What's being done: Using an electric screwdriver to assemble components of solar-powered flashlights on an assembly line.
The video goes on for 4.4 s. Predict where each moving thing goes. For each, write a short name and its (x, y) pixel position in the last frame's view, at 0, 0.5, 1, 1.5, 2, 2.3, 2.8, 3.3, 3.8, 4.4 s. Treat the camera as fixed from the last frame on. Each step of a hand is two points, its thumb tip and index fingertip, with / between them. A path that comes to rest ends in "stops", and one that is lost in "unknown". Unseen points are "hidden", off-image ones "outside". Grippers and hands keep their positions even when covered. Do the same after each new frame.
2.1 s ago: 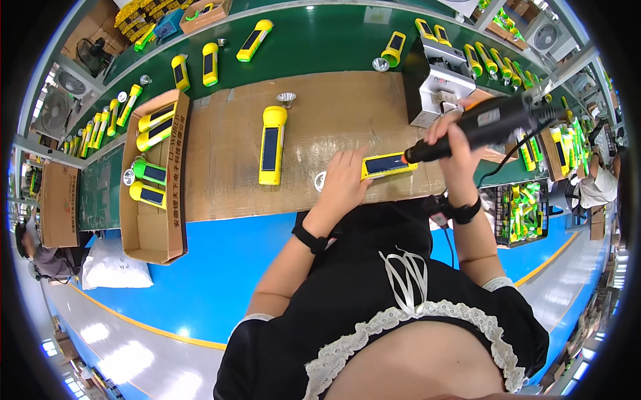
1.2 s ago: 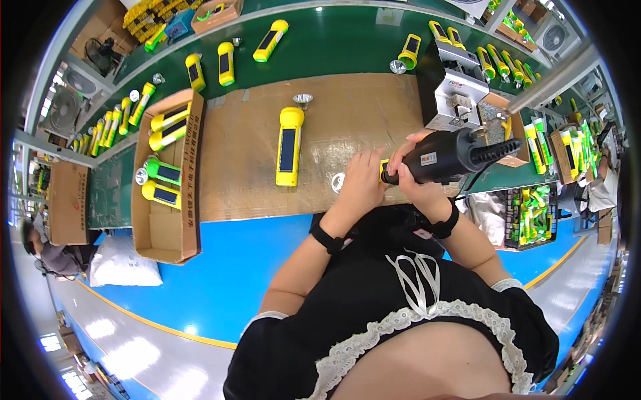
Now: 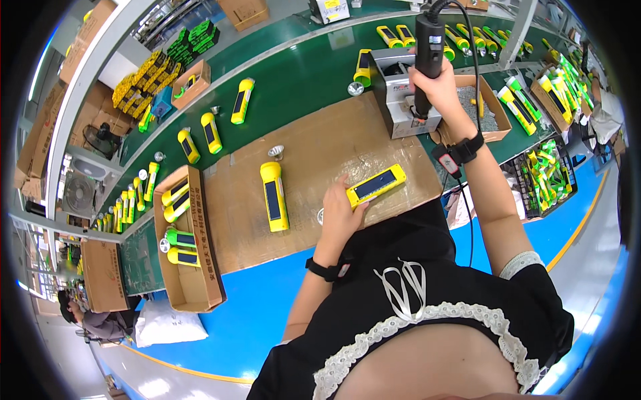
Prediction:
black electric screwdriver: (429, 58) (397, 130) (370, 134) (358, 139) (471, 123) (476, 164) (492, 128) (436, 61) (460, 144) (439, 151)
yellow solar flashlight: (370, 188) (363, 193) (361, 192) (361, 194) (360, 187) (337, 119) (340, 58) stops
yellow solar flashlight: (273, 196) (273, 196) (273, 196) (273, 196) (273, 196) (273, 196) (273, 196) (308, 205) (351, 195) (354, 194)
left hand: (365, 203)/(346, 176) (368, 204)/(349, 179) (369, 202)/(351, 177) (370, 203)/(351, 184) (353, 213)/(341, 187) (352, 138)/(326, 122) (311, 179)/(293, 168) (312, 220)/(307, 199) (380, 200)/(364, 185) (383, 197)/(366, 184)
right hand: (407, 71)/(413, 60) (363, 154)/(363, 120) (345, 163)/(341, 134) (336, 170)/(330, 147) (430, 143)/(437, 99) (441, 173)/(455, 143) (458, 123)/(472, 102) (414, 70)/(426, 54) (425, 150)/(437, 120) (403, 161)/(413, 133)

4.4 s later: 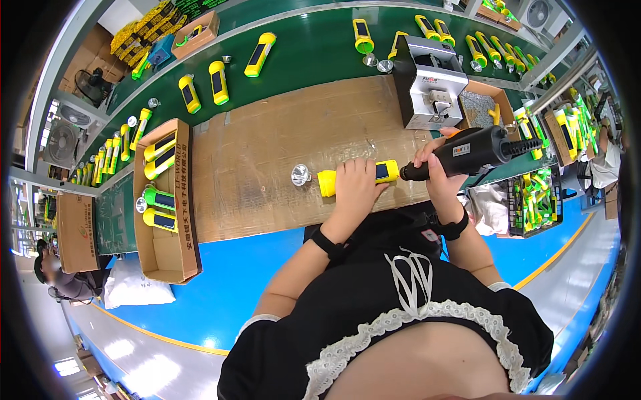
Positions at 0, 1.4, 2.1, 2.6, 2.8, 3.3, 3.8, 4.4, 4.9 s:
black electric screwdriver: (463, 155) (494, 84) (490, 97) (474, 65) (476, 101) (451, 122) (436, 113) (431, 119) (510, 104)
left hand: (385, 186)/(371, 169) (393, 181)/(388, 161) (395, 181)/(389, 159) (395, 181)/(387, 160) (399, 179)/(390, 160) (397, 182)/(391, 162) (397, 182)/(391, 162) (398, 179)/(387, 160) (366, 183)/(364, 161)
right hand: (424, 155)/(440, 129) (475, 74)/(487, 59) (473, 85)/(487, 70) (455, 66)/(460, 51) (455, 99)/(458, 78) (420, 128)/(429, 101) (407, 126)/(413, 100) (402, 134)/(405, 110) (487, 93)/(504, 79)

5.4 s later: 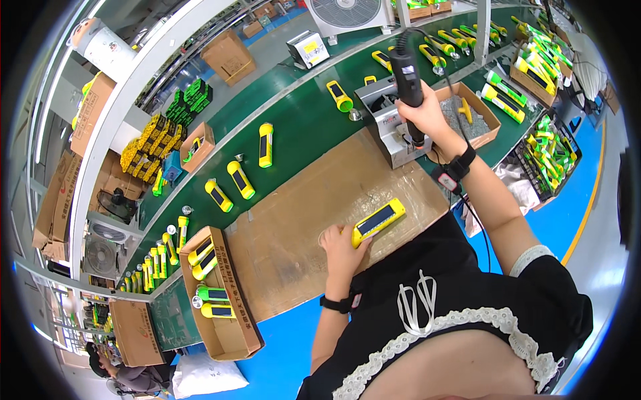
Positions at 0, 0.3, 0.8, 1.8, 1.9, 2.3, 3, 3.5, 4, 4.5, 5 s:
black electric screwdriver: (408, 86) (437, 108) (403, 84) (392, 192) (390, 197) (377, 199) (432, 87) (415, 99) (402, 156) (387, 168) (369, 170)
yellow solar flashlight: (373, 225) (377, 217) (379, 218) (372, 220) (372, 220) (368, 224) (377, 217) (394, 211) (391, 215) stops
left hand: (367, 240)/(354, 225) (374, 234)/(360, 219) (375, 235)/(362, 219) (378, 230)/(363, 216) (376, 230)/(364, 216) (376, 229)/(363, 218) (368, 239)/(360, 217) (388, 229)/(376, 210) (389, 227)/(375, 211) (389, 225)/(374, 211) (384, 227)/(369, 210)
right hand: (395, 105)/(397, 88) (413, 120)/(419, 98) (390, 98)/(395, 88) (366, 210)/(365, 184) (362, 218)/(358, 193) (354, 224)/(349, 197) (408, 95)/(415, 76) (398, 109)/(392, 93) (376, 180)/(373, 154) (366, 195)/(361, 169) (356, 194)/(350, 174)

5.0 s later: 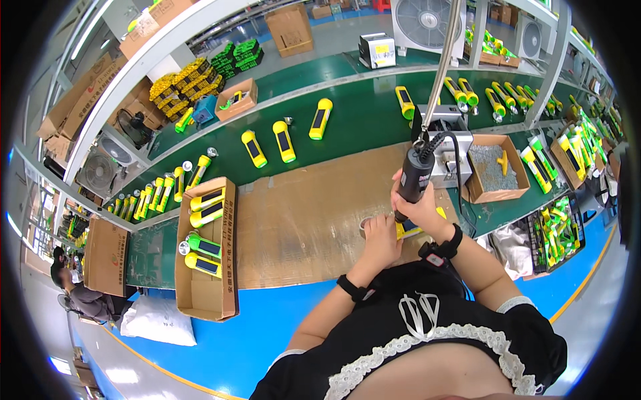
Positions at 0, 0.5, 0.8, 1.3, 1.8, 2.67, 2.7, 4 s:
black electric screwdriver: (414, 180) (500, 188) (476, 192) (484, 171) (509, 201) (484, 128) (481, 126) (473, 194)
yellow solar flashlight: (410, 226) (390, 212) (376, 127) (378, 117) stops
yellow solar flashlight: (320, 119) (320, 119) (320, 119) (309, 136) (342, 191) (377, 230) (381, 231) (392, 226)
yellow solar flashlight: (283, 141) (283, 141) (283, 141) (289, 143) (318, 195) (325, 221) stops
left hand: (400, 239)/(393, 218) (391, 241)/(375, 222) (390, 137)/(360, 122) (313, 152)/(295, 152) (348, 212)/(327, 206) (385, 241)/(388, 226) (393, 244)/(394, 227) (414, 231)/(401, 217)
right hand: (394, 197)/(396, 177) (466, 206)/(473, 168) (446, 199)/(458, 169) (462, 178)/(469, 154) (483, 205)/(495, 182) (464, 128)/(474, 124) (462, 128)/(471, 123) (450, 197)/(459, 175)

